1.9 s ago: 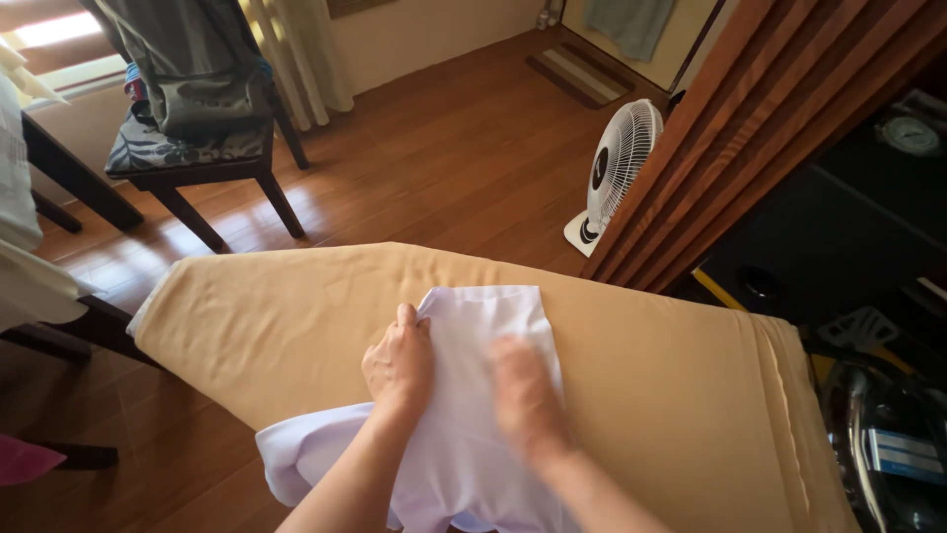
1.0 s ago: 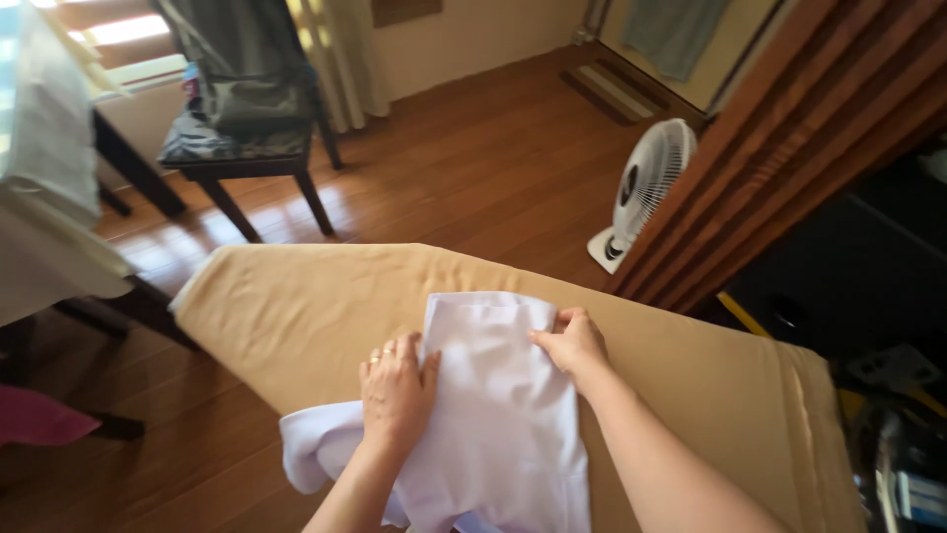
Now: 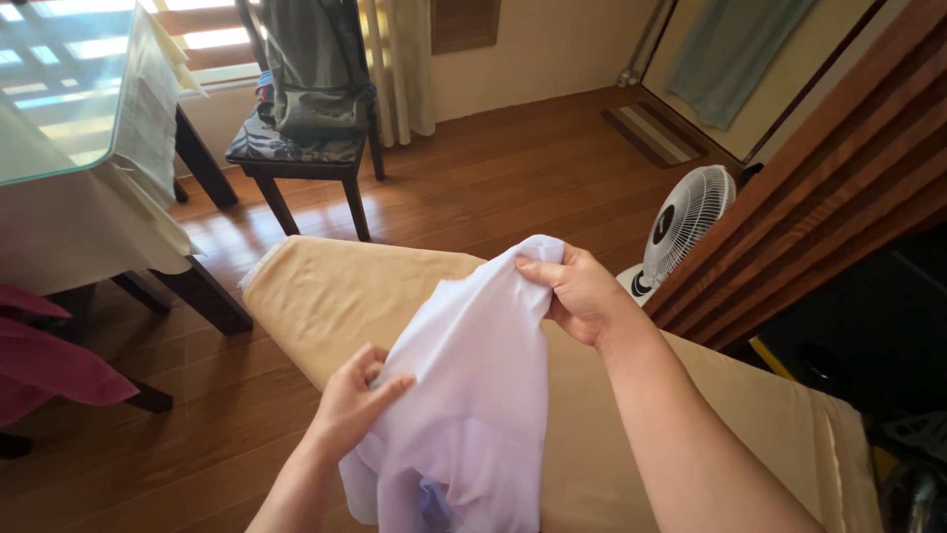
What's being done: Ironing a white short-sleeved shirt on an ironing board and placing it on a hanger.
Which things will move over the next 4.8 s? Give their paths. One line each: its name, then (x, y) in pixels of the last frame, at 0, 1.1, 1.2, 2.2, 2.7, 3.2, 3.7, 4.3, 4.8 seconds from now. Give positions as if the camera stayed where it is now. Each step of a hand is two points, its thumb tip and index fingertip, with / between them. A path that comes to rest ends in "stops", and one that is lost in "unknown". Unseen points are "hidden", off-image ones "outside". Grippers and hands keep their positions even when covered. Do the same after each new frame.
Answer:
white short-sleeved shirt: (459, 407) (424, 325) (403, 319) (438, 344) (438, 346) (436, 342) (442, 347) (455, 345) (439, 352)
left hand: (406, 370)/(394, 363) (455, 202)/(457, 195) (521, 261)/(536, 231) (560, 475)/(555, 458) (623, 457)/(633, 391) (591, 333)/(604, 328) (631, 382)/(635, 338) (644, 411)/(649, 361) (585, 360)/(576, 329)
right hand: (521, 258)/(515, 254) (696, 379)/(679, 368) (720, 446)/(707, 441) (681, 423)/(679, 401) (679, 449)/(702, 439) (694, 465)/(698, 430) (696, 439)/(701, 409) (838, 457)/(844, 436) outside

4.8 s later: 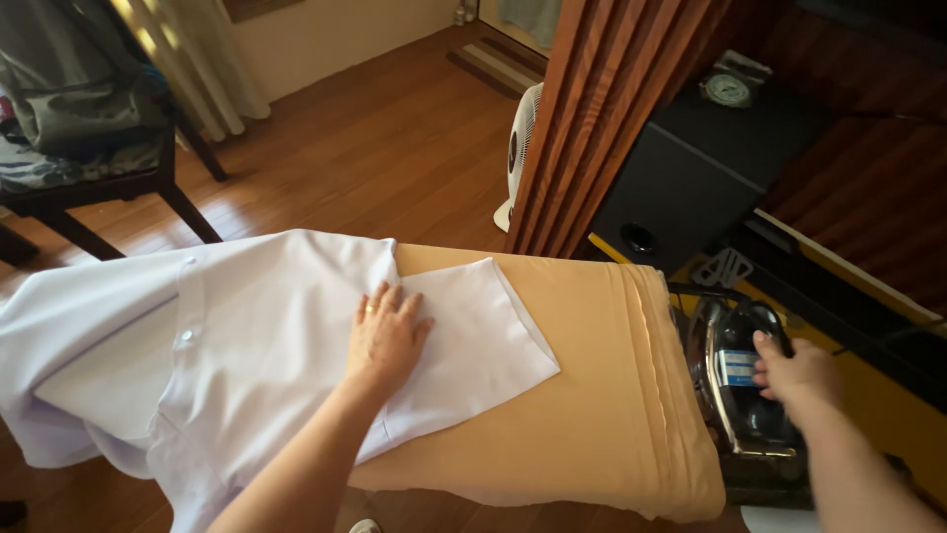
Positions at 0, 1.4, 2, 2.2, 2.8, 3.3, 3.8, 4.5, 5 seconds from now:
white short-sleeved shirt: (266, 363) (252, 342) (251, 346) (228, 344) (241, 346) (252, 346) (245, 345) (229, 346) (229, 346)
black and chrome iron: (743, 373) (518, 396) (482, 427) (478, 407) (477, 339) (582, 383) (589, 384) (458, 416) (440, 342)
left hand: (428, 321)/(416, 293) (420, 336)/(424, 311) (437, 293)/(438, 276) (421, 268)/(411, 249) (383, 466)/(396, 448) (446, 440)/(455, 422) (450, 418)/(455, 376) (336, 314)/(330, 287) (345, 331)/(349, 303)
right hand: (762, 337)/(771, 353) (530, 333)/(540, 371) (498, 375)/(511, 402) (490, 351)/(498, 383) (477, 283)/(496, 319) (587, 322)/(598, 367) (604, 322)/(609, 367) (457, 362)/(477, 401) (448, 277)/(451, 323)

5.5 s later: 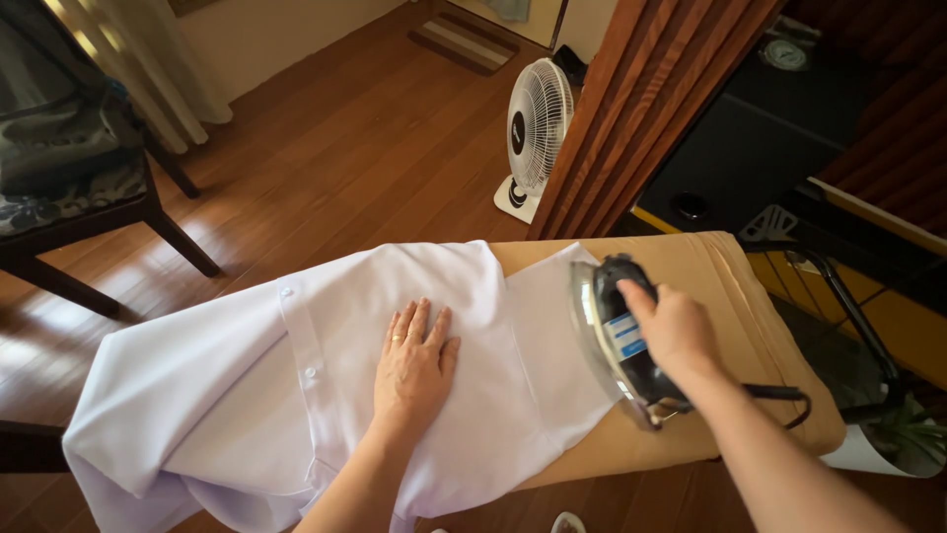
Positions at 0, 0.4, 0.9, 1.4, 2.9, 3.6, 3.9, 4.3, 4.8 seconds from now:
black and chrome iron: (629, 341) (711, 342) (580, 362) (571, 346) (595, 277) (566, 349) (586, 395) (591, 401) (663, 331)
right hand: (622, 286)/(648, 314) (708, 283)/(731, 325) (574, 306)/(601, 341) (560, 293)/(586, 329) (591, 208)/(603, 249) (560, 286)/(576, 330) (577, 332)/(598, 378) (580, 350)/(606, 384) (655, 272)/(679, 305)

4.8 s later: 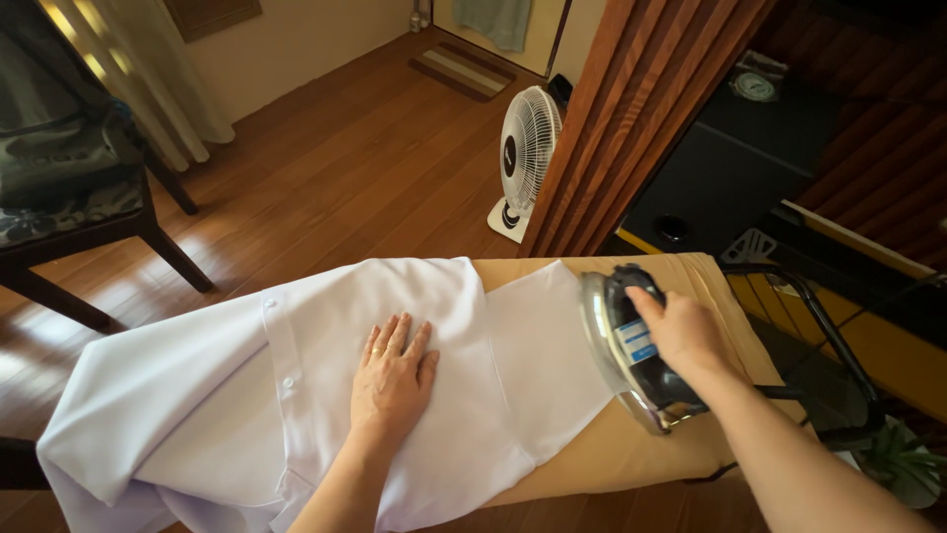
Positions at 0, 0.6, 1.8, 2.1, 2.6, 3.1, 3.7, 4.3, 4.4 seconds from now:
black and chrome iron: (641, 348) (598, 414) (584, 324) (610, 337) (682, 370) (550, 422) (662, 328) (804, 333) (829, 344)
left hand: (433, 352)/(425, 324) (431, 352)/(422, 323) (434, 353)/(424, 324) (434, 354)/(426, 324) (431, 354)/(423, 324) (428, 357)/(420, 328) (434, 348)/(425, 327) (572, 347)/(553, 320) (575, 352)/(552, 324)
right hand: (632, 290)/(657, 323) (598, 372)/(630, 401) (573, 266)/(603, 293) (605, 276)/(629, 309) (681, 307)/(707, 343) (540, 368)/(579, 389) (638, 274)/(668, 292) (772, 271)/(790, 292) (798, 284)/(811, 308)

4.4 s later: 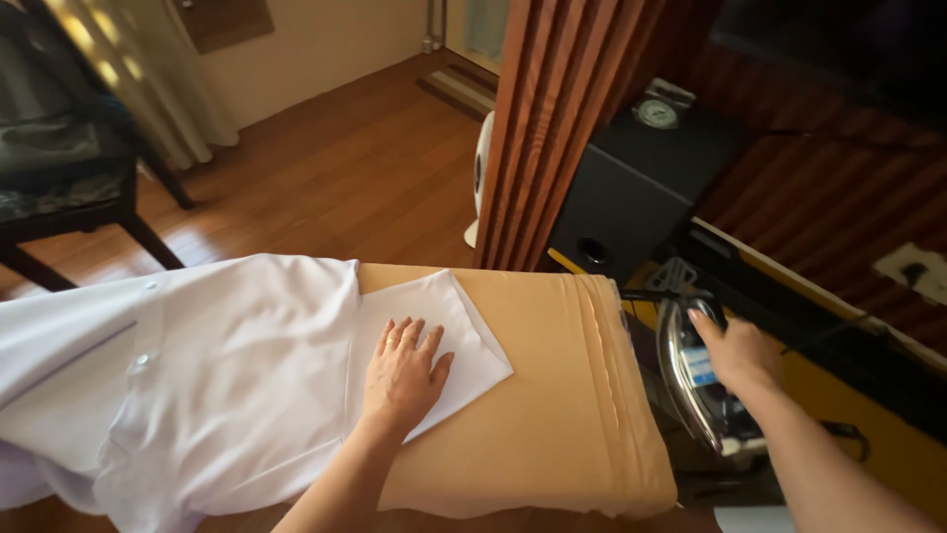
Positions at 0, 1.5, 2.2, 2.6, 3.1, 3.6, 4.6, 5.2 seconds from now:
white short-sleeved shirt: (234, 385) (240, 365) (231, 385) (214, 434) outside outside outside outside
black and chrome iron: (707, 373) (646, 396) stops
left hand: (449, 354)/(436, 326) (239, 458)/(229, 474) (348, 417)/(350, 415) outside/(354, 510) outside outside outside outside
right hand: (691, 312)/(712, 339) (331, 432)/(337, 415) (318, 517)/(358, 447) outside/(372, 486) outside outside outside outside

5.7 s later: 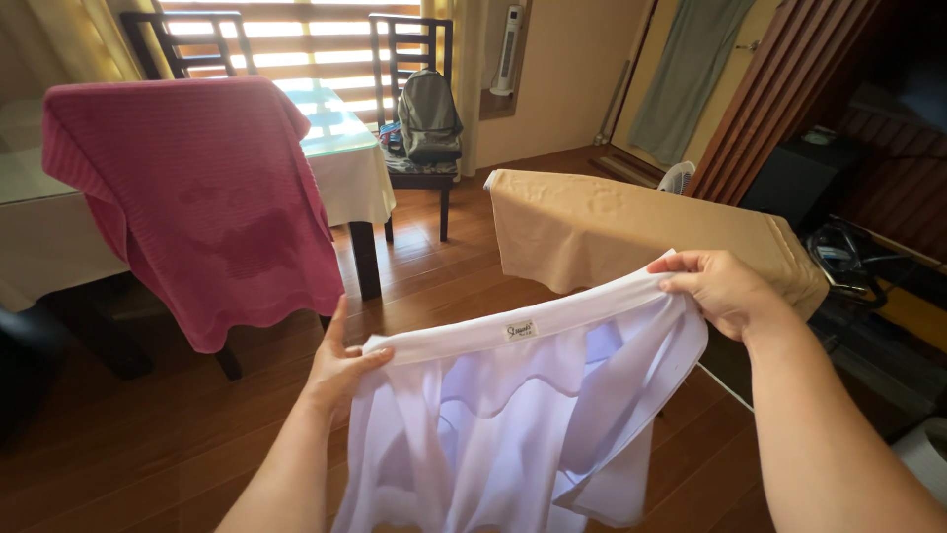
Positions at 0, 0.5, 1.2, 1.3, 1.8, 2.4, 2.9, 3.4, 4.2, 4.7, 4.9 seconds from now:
white short-sleeved shirt: (511, 415) (496, 416) (456, 334) (449, 317) (420, 253) (375, 202) (355, 178) (340, 185) (340, 175) (359, 171) (375, 180)
blue plastic hanger: (261, 139) (261, 139) (261, 139) (261, 139) (261, 139) (261, 139) (261, 139) (261, 139) (315, 124) (378, 79) (389, 61)
left hand: (394, 353)/(341, 304) (374, 328)/(369, 330) (321, 251)/(318, 263) (314, 235)/(312, 248) (309, 175)/(305, 183) (350, 142)/(339, 141) (350, 127)/(347, 128) (320, 132)/(320, 133) (323, 133)/(325, 132) (367, 132)/(372, 131) (392, 135)/(393, 131)
right hand: (661, 280)/(649, 274) (647, 306)/(649, 302) (564, 232)/(566, 238) (552, 227)/(554, 231) (497, 184)/(499, 189) (401, 147)/(404, 150) (352, 128)/(354, 135) (303, 159)/(298, 161) (344, 165)/(340, 158) (416, 96)/(411, 110) (429, 112)/(416, 125)

